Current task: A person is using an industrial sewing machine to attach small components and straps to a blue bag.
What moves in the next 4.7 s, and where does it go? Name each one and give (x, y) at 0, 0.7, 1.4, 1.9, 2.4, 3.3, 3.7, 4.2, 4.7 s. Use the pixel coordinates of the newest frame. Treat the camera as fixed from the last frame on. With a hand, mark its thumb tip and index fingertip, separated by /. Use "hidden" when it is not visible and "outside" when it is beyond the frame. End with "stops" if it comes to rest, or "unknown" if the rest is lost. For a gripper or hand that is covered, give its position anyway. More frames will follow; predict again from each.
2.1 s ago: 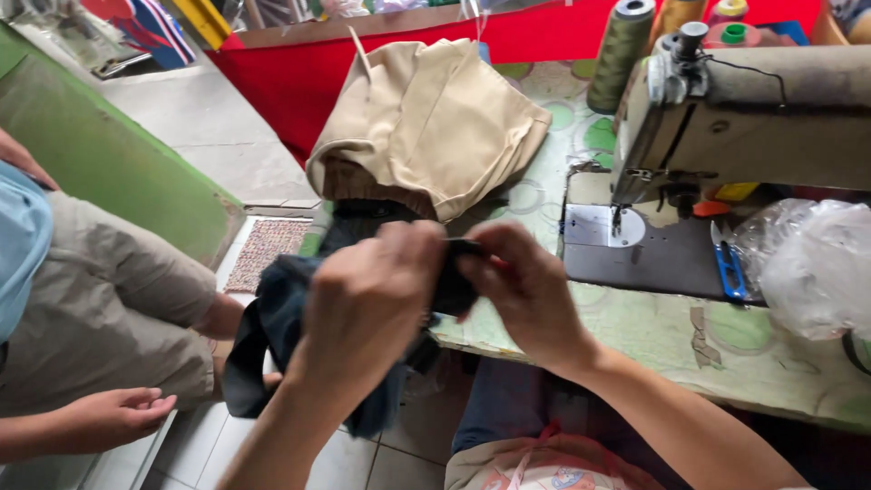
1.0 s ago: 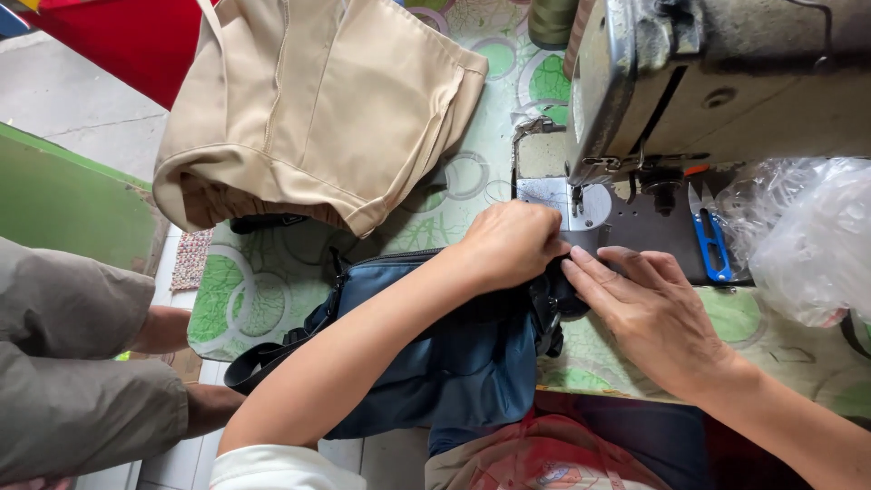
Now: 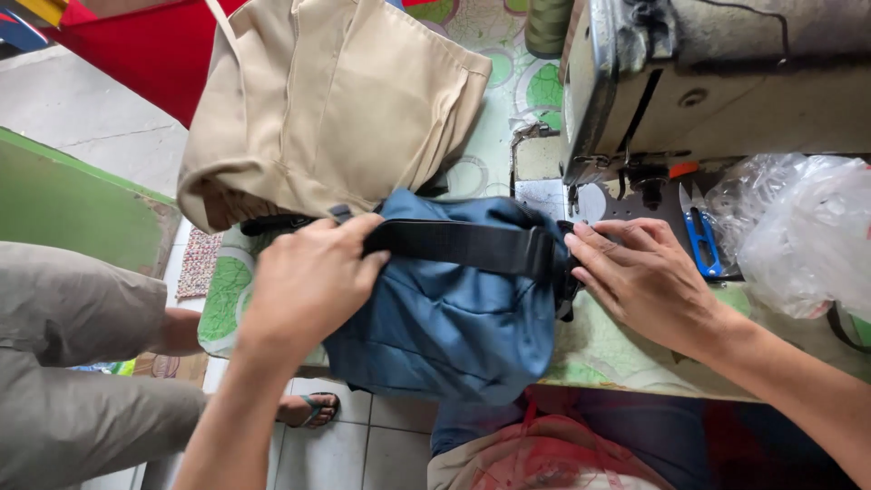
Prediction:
blue bag with black strap: (442, 293) (422, 284) (430, 283) (429, 282) (424, 283) (426, 284) (428, 281) (434, 277) (436, 271)
left hand: (386, 262)/(382, 221) (555, 261)/(530, 264) (568, 286)/(552, 239) (563, 278)/(562, 245) (554, 272)/(561, 245) (561, 271)/(552, 249) (562, 264)/(550, 243) (565, 256)/(552, 232) (566, 248)/(553, 226)
right hand: (580, 268)/(571, 236) (576, 269)/(573, 247) (588, 271)/(581, 249) (597, 275)/(572, 258) (584, 282)/(567, 273) (568, 262)/(571, 232) (573, 252)/(573, 227) (579, 241)/(571, 214) (584, 232)/(574, 204)

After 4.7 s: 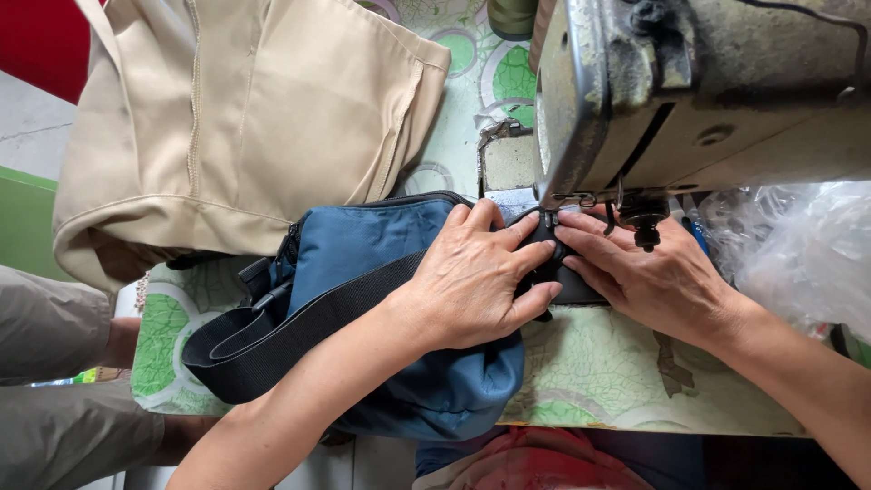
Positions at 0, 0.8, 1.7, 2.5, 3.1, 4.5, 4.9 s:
left hand: (557, 288)/(539, 256) (559, 292)/(536, 269) (557, 309)/(548, 255) (556, 295)/(545, 257) (552, 291)/(545, 257) (552, 288)/(546, 256) (558, 296)/(532, 269)
right hand: (575, 258)/(563, 225) (602, 281)/(567, 266) (634, 276)/(568, 252) (638, 273)/(565, 247) (758, 324)/(695, 284) (836, 383)/(776, 349) (635, 276)/(568, 252)

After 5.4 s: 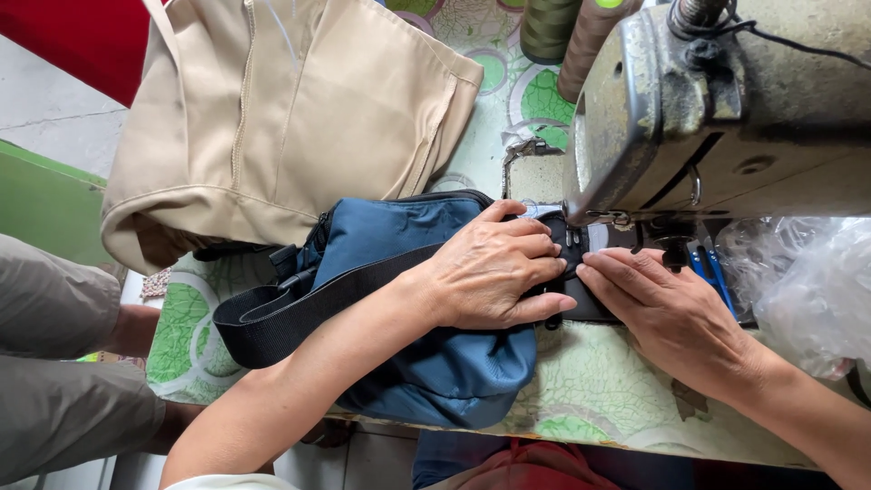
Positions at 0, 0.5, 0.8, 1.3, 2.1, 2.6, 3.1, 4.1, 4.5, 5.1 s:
blue bag with black strap: (422, 309) (424, 303) (426, 300) (424, 300) (424, 302) (426, 299) (429, 290) (431, 286) (428, 284) (407, 308)
left hand: (574, 303)/(549, 273) (576, 299)/(556, 267) (576, 295)/(549, 266) (573, 292)/(552, 259) (571, 293)/(556, 262) (572, 284)/(551, 259) (562, 268)/(547, 246) (567, 245)/(558, 224) (562, 192)/(552, 158) (505, 199)/(495, 191)
right hand: (631, 286)/(586, 270) (642, 292)/(584, 264) (645, 286)/(585, 260) (645, 291)/(581, 254) (641, 301)/(584, 262) (654, 304)/(582, 260) (655, 292)/(579, 252) (639, 267)/(605, 234) (621, 258)/(598, 228) (588, 324)/(568, 320)

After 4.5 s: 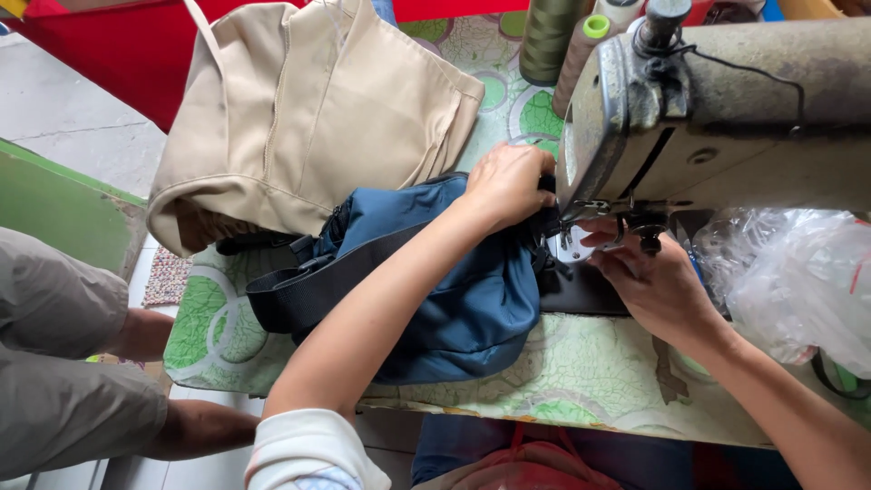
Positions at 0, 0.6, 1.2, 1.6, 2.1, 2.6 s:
blue bag with black strap: (429, 283) (409, 302) (373, 342) (367, 351) (373, 358) (375, 343)
blue thread snips: (691, 256) (691, 256) (691, 258) (640, 274) (529, 258) (557, 282)
left hand: (551, 200)/(542, 170) (500, 205)/(491, 197) (466, 239)/(452, 244) (444, 251)/(457, 224) (453, 261)/(472, 250) (442, 301)/(458, 247)
right hand: (604, 257)/(583, 229) (573, 312)/(555, 308) (690, 283)/(700, 282) (665, 295)/(661, 259) (522, 261)/(529, 250) (555, 288)/(557, 256)

